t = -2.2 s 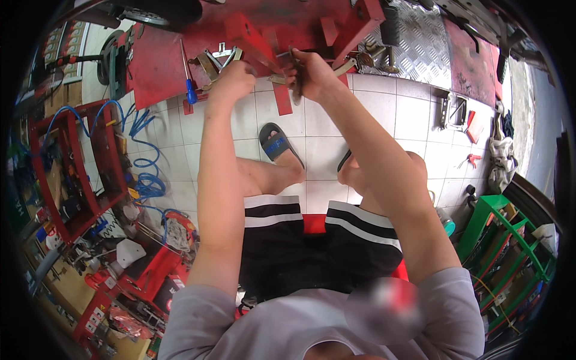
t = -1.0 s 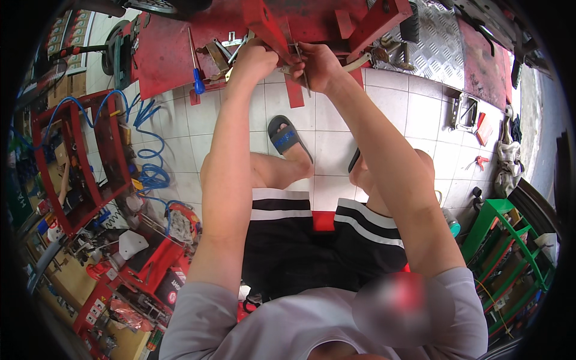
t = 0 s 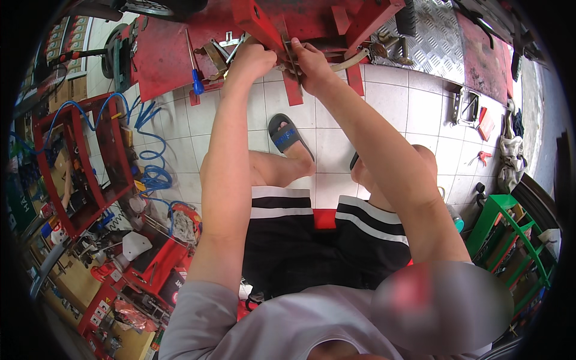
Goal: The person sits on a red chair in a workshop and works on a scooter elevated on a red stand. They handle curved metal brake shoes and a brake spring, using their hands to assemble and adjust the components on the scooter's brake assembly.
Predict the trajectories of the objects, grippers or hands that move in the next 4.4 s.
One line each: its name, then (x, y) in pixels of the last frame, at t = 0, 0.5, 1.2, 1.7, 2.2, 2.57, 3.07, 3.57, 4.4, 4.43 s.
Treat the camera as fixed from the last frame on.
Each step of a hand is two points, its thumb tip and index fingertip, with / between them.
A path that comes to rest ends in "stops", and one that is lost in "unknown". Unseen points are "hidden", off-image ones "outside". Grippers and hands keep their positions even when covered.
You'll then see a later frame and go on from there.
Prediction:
right hand: (292, 39)/(291, 48) (291, 37)/(292, 42) (293, 37)/(292, 42) (292, 36)/(291, 42) (289, 39)/(288, 42) (291, 52)/(290, 51) (292, 50)/(293, 51) (287, 54)/(291, 47) (294, 55)/(290, 47) (294, 55)/(290, 47)

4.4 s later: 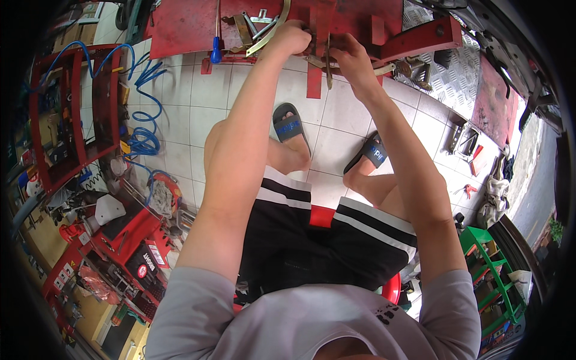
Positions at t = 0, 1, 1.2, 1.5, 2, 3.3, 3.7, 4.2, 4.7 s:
left hand: (306, 36)/(313, 36) (309, 32)/(313, 35) (306, 34)/(313, 31) (310, 31)/(309, 37) (306, 34)/(309, 38) (299, 10)/(294, 13) (301, 8)/(295, 16) (303, 11)/(300, 13) (301, 14)/(298, 14)

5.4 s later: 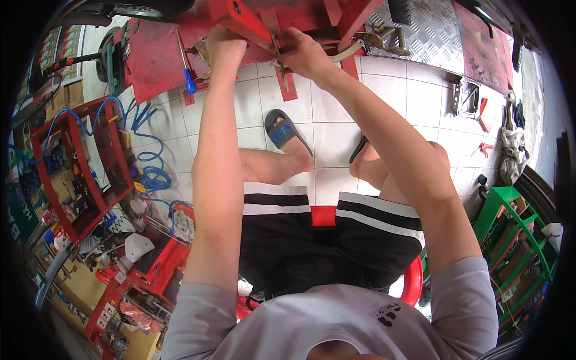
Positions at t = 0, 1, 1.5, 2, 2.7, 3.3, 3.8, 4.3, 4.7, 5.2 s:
short flat metal bracket: (280, 62) (280, 63) (285, 61) (283, 62) (284, 65) (281, 62) (275, 51) (265, 32) (266, 32) (280, 60)
left hand: (241, 25)/(241, 26) (254, 40)/(249, 31) (255, 40)/(254, 28) (258, 39)/(257, 29) (261, 37)/(258, 27) (257, 36)/(256, 31) (256, 27)/(262, 29) (264, 26)/(263, 24) (261, 24)/(261, 24) (254, 43)/(256, 32)
right hand: (281, 57)/(278, 40) (277, 57)/(277, 41) (282, 68)/(284, 56) (279, 67)/(282, 72) (278, 75)/(285, 76) (275, 71)/(281, 74) (274, 36)/(281, 67) (284, 8)/(270, 19) (269, 23)/(271, 17) (277, 77)/(281, 68)

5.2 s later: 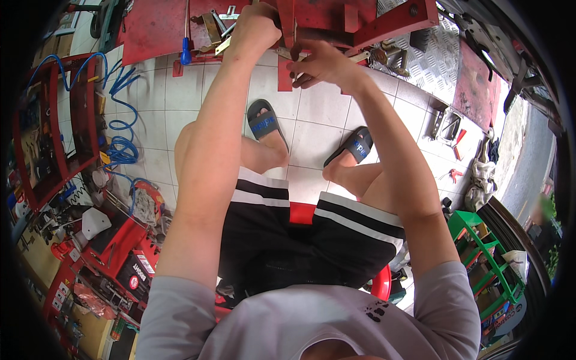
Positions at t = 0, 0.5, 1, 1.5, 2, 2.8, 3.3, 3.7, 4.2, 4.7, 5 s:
long curved brass-colored bar: (355, 58) (355, 58) (355, 58) (355, 58) (355, 58) (330, 78) (325, 117) (431, 137) (333, 130) (357, 86) (377, 97)
left hand: (270, 27)/(275, 18) (283, 22)/(287, 13) (269, 28)/(274, 22) (276, 28)/(280, 22) (276, 29)/(280, 27) (282, 32)/(283, 28) (241, 22)/(239, 33) (363, 55)/(369, 82) (336, 32)/(343, 47) (350, 92)/(345, 88) (365, 105)/(361, 99)
right hand: (287, 65)/(290, 58) (288, 51)/(291, 54) (286, 71)/(295, 59) (284, 67)/(293, 64) (290, 72)/(297, 61) (330, 81)/(326, 73) (327, 113)/(323, 108) (397, 166)/(414, 140) (401, 102)/(391, 87) (371, 62)/(370, 57) (373, 52)/(374, 57)

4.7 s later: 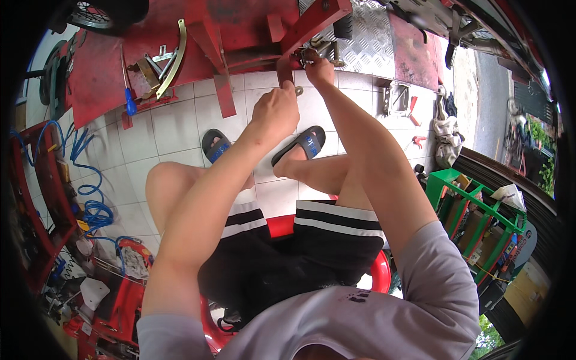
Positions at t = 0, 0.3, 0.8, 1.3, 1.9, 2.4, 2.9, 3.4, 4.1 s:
long curved brass-colored bar: (296, 91) (318, 97) (316, 88) (266, 127) (266, 128) (283, 129) (268, 140) (270, 141) (284, 126)
silver bolt: hidden hidden hidden (324, 47) (306, 67) (297, 49) (288, 52) (279, 48) (224, 47)
left hand: (292, 99)/(286, 97) (308, 107)/(304, 102) (312, 98)/(302, 94) (306, 73)/(290, 71) (303, 47)/(291, 51) (282, 44)/(298, 63) (281, 53)/(295, 70) (278, 53)/(287, 62) (228, 55)/(235, 51)
right hand: (308, 63)/(306, 58) (307, 52)/(309, 57) (299, 53)/(300, 51) (322, 53)/(318, 44) (318, 77)/(314, 76) (306, 51)/(304, 41) (299, 56)/(296, 48) (288, 54)/(289, 46) (241, 58)/(236, 47)

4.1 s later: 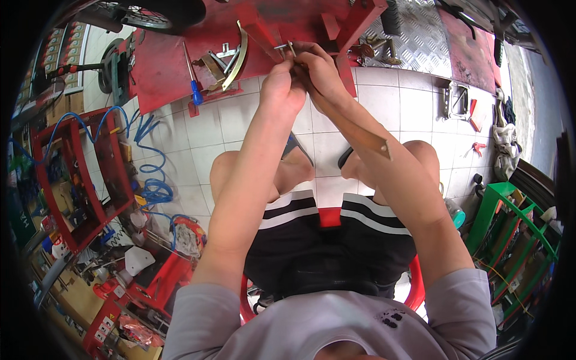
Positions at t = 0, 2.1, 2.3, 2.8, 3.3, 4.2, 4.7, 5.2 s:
long curved brass-colored bar: (340, 119) hidden hidden (327, 111) (332, 106) (303, 115) (321, 113) (319, 112)
silver bolt: (282, 46) hidden hidden (291, 46) (291, 39) (282, 42) (291, 46) hidden
left hand: (286, 53)/(292, 49) (348, 58)/(344, 57) (349, 56)/(343, 51) (249, 66)/(247, 76) (258, 49)/(265, 44) (261, 48)/(267, 44) stops
right hand: (298, 56)/(293, 46) (340, 22)/(356, 14) (327, 25)/(341, 12) (301, 51)/(302, 44) (300, 49)/(301, 43) (286, 56)/(290, 49) (294, 50)/(294, 46) (294, 52)/(293, 45)

